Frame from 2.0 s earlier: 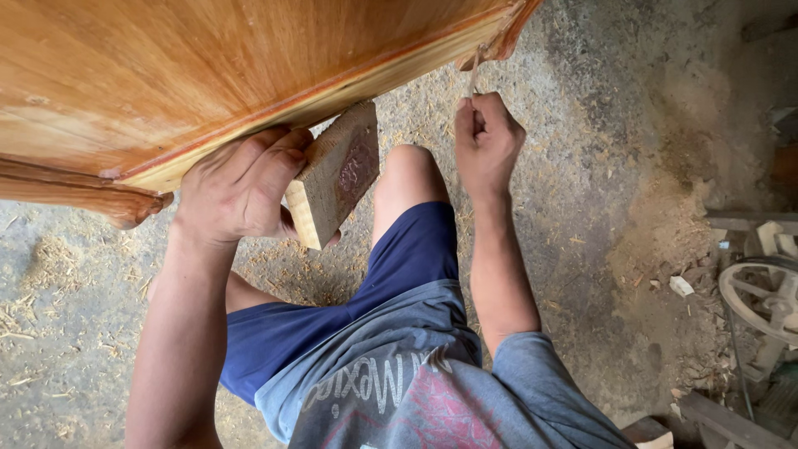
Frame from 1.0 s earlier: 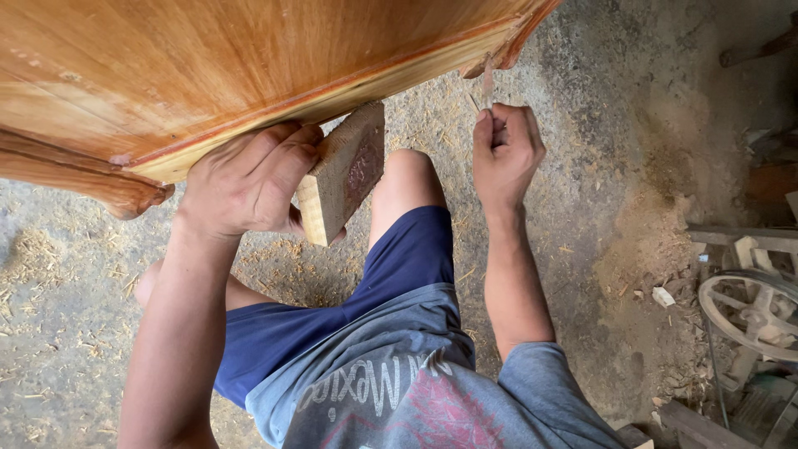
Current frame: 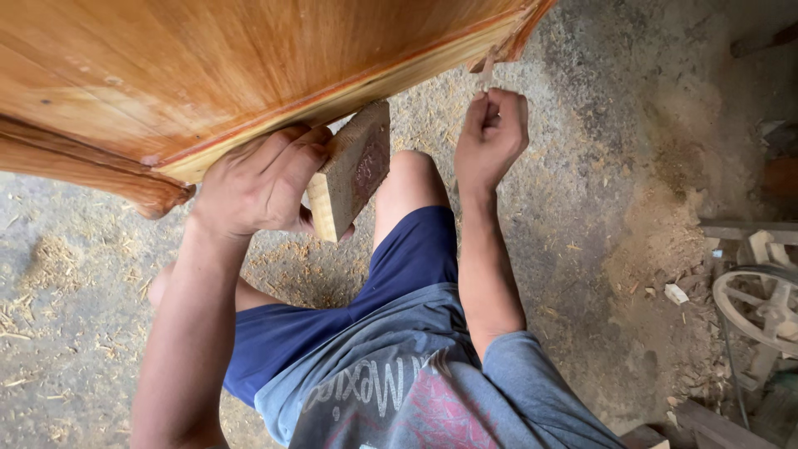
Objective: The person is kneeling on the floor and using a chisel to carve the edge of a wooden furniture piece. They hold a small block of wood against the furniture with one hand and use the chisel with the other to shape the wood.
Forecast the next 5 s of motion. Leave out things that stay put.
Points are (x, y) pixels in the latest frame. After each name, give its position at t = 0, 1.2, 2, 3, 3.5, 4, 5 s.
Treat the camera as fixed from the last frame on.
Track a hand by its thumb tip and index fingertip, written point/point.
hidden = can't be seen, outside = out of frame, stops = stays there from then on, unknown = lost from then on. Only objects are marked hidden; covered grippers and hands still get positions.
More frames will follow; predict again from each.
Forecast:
wooden block with reddish putty: (352, 170) (345, 173) (335, 176) (337, 172) (336, 176) (340, 166) (332, 177)
thin metal chisel blade: (485, 85) (476, 97) (490, 98) (517, 87) (460, 120) (457, 152) (408, 215)
left hand: (337, 202)/(322, 139) (332, 201)/(316, 140) (332, 205)/(300, 140) (331, 203)/(299, 143) (340, 219)/(298, 143) (335, 229)/(290, 141) (330, 233)/(282, 154)
right hand: (485, 94)/(488, 97) (475, 101)/(473, 112) (491, 116)/(497, 107) (518, 95)/(521, 88) (467, 127)/(466, 120) (457, 165)/(462, 144) (415, 226)/(415, 208)

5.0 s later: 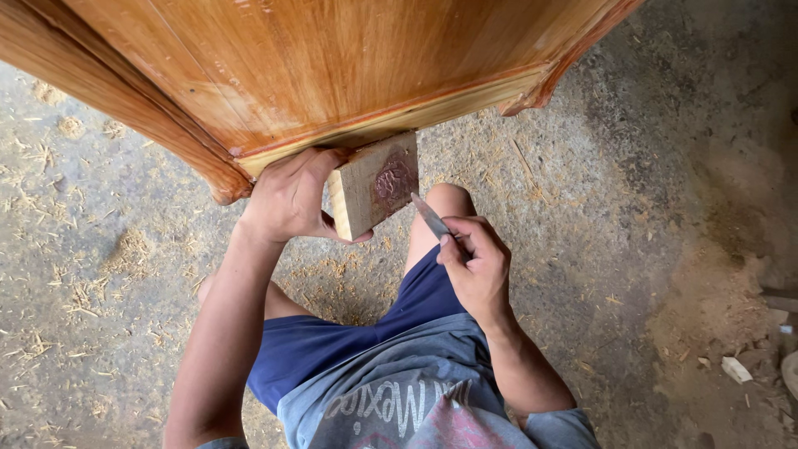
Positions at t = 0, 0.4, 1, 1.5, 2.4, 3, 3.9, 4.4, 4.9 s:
thin metal chisel blade: (439, 228) (423, 242) (438, 213) (418, 210) (555, 114) (560, 107) (566, 125) (551, 125) (519, 137)
left hand: (369, 234)/(339, 160) (369, 234)/(339, 157) (373, 235)/(341, 158) (370, 235)/(337, 159) (362, 205)/(350, 158) (359, 198)/(349, 159) (356, 204)/(348, 159) (358, 205)/(350, 159) (361, 191)/(347, 150)
right hand: (444, 238)/(446, 222) (430, 255)/(433, 239) (446, 230)/(448, 214) (427, 224)/(429, 207) (573, 129)/(566, 123) (567, 116)/(565, 117) (580, 137)/(575, 121) (559, 142)/(559, 125) (509, 158)/(521, 138)

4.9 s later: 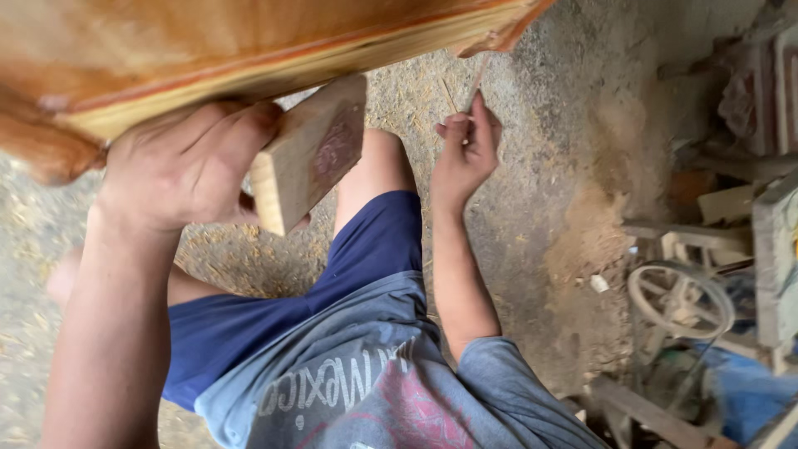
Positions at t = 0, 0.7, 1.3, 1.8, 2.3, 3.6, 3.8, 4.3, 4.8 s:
wooden block with reddish putty: (313, 152) (314, 154) (311, 153) (310, 151) (321, 157) (305, 168) (303, 166) (311, 165) (319, 164)
thin metal chisel blade: (474, 90) (468, 78) (466, 80) (466, 77) (542, 64) (539, 40) (525, 46) (530, 41) (498, 99)
left hand: (289, 167)/(266, 107) (305, 174)/(272, 112) (301, 168)/(266, 108) (294, 178)/(264, 116) (295, 192)/(273, 131) (313, 211)/(279, 123) (310, 213)/(282, 120) (313, 212)/(287, 118) (312, 199)/(292, 125)
right hand: (461, 115)/(476, 92) (449, 102)/(471, 80) (449, 105)/(467, 82) (450, 104)/(465, 82) (570, 109)/(559, 80) (563, 60)/(555, 53) (553, 71)/(543, 63) (558, 60)/(545, 53) (494, 123)/(502, 97)

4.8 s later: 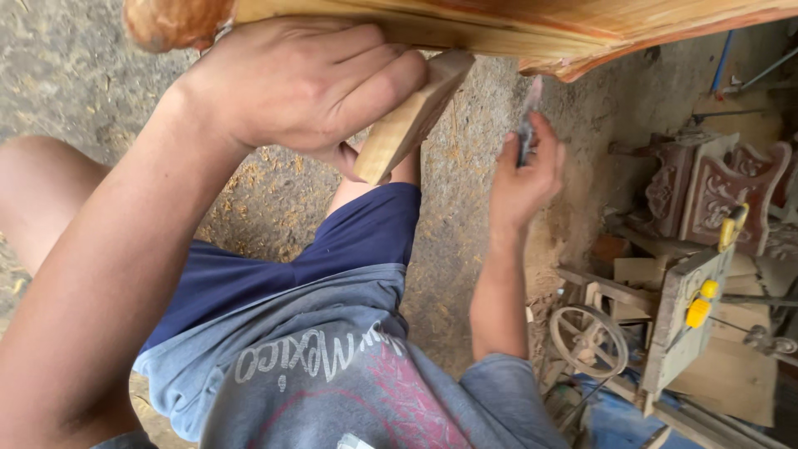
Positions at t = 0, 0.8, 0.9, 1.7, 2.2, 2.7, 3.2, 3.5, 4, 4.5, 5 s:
wooden block with reddish putty: (411, 116) (406, 109) (406, 109) (404, 112) (402, 110) (401, 114) (404, 113) (404, 114) (407, 114) (397, 117) (389, 119)
thin metal chisel blade: (527, 115) (520, 93) (521, 94) (511, 95) (522, 91) (525, 95) (522, 98) (524, 93) (521, 96) (569, 105) (567, 84)
left hand: (381, 152)/(407, 64) (364, 123)/(382, 60) (361, 124)/(380, 59) (360, 128)/(383, 61) (354, 121)/(383, 56) (360, 127)/(382, 62) (356, 118)/(389, 57) (357, 124)/(381, 62) (359, 120)/(384, 58) (361, 145)/(372, 69) (362, 156)/(364, 67)
right hand: (515, 136)/(534, 115) (506, 101)/(524, 96) (508, 101)/(523, 96) (505, 104)/(511, 104) (515, 101)/(521, 99) (518, 101)/(521, 102) (515, 105)/(521, 104) (518, 101)/(522, 100) (512, 104)/(514, 104) (569, 124)/(582, 107) (579, 108)/(581, 90)

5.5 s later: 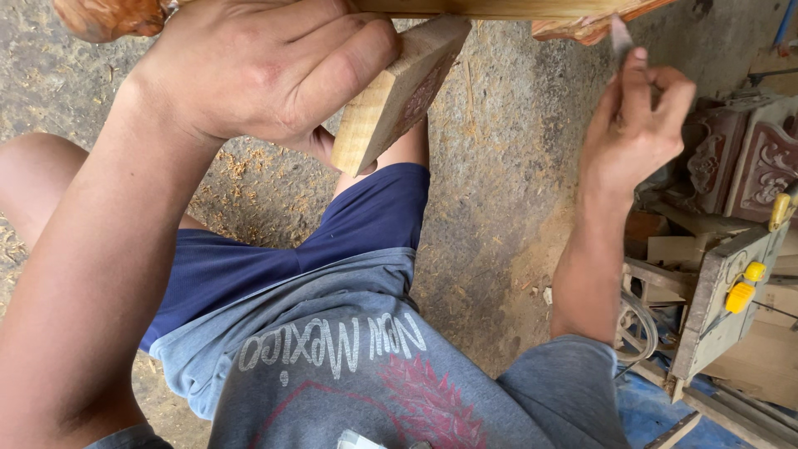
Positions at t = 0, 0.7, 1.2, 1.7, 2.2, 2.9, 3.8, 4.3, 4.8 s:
wooden block with reddish putty: (398, 95) (395, 96) (396, 96) (400, 98) (397, 80) (396, 79) (396, 80) (392, 82) (381, 79)
thin metal chisel blade: (623, 47) (569, 52) (569, 50) (541, 97) (408, 140) (430, 128) (523, 62) stops
left hand: (376, 131)/(364, 36) (354, 136)/(366, 43) (363, 132)/(367, 44) (360, 110)/(371, 38) (356, 131)/(368, 7) (368, 134)/(369, 9) (378, 108)/(367, 12) (372, 116)/(365, 12) (355, 118)/(362, 3)
right hand: (632, 71)/(636, 48) (552, 96)/(569, 60) (549, 95)/(568, 59) (528, 109)/(546, 91) (417, 162)/(417, 136) (427, 142)/(433, 133) (495, 83)/(522, 64) (492, 94)/(518, 73) (493, 93)/(517, 72)

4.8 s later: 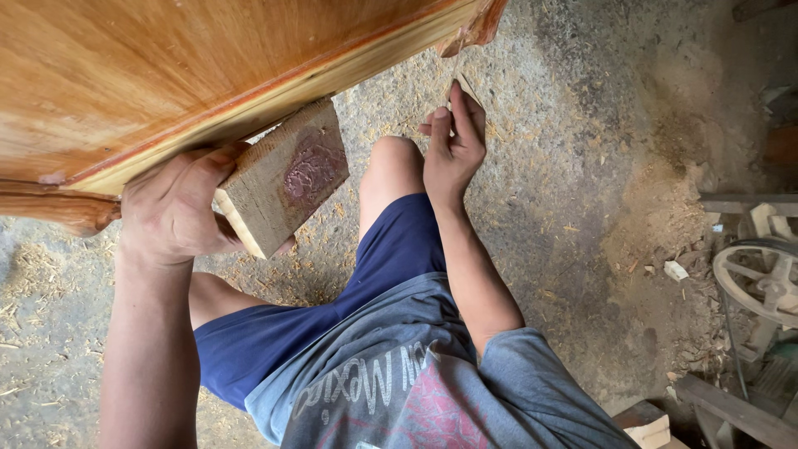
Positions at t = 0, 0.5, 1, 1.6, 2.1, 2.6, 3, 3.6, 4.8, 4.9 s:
wooden block with reddish putty: (286, 177) (283, 175) (281, 177) (277, 184) stops
thin metal chisel blade: (454, 77) (455, 79) (448, 71) (500, 67) (490, 59) (491, 53) (511, 55) (475, 72) stops
left hand: (286, 209)/(234, 145) (290, 219)/(232, 153) (287, 212)/(226, 147) (278, 217)/(221, 159) (264, 208)/(214, 159) (262, 207)/(219, 161) (261, 211)/(224, 168) (259, 207)/(226, 165) (264, 205)/(227, 159) (268, 206)/(225, 159)
right hand: (444, 113)/(455, 85) (447, 106)/(458, 79) (434, 98)/(447, 71) (506, 101)/(508, 77) (506, 79)/(493, 65) (507, 72)/(498, 63) (510, 84)/(509, 64) (476, 109)/(474, 82) stops

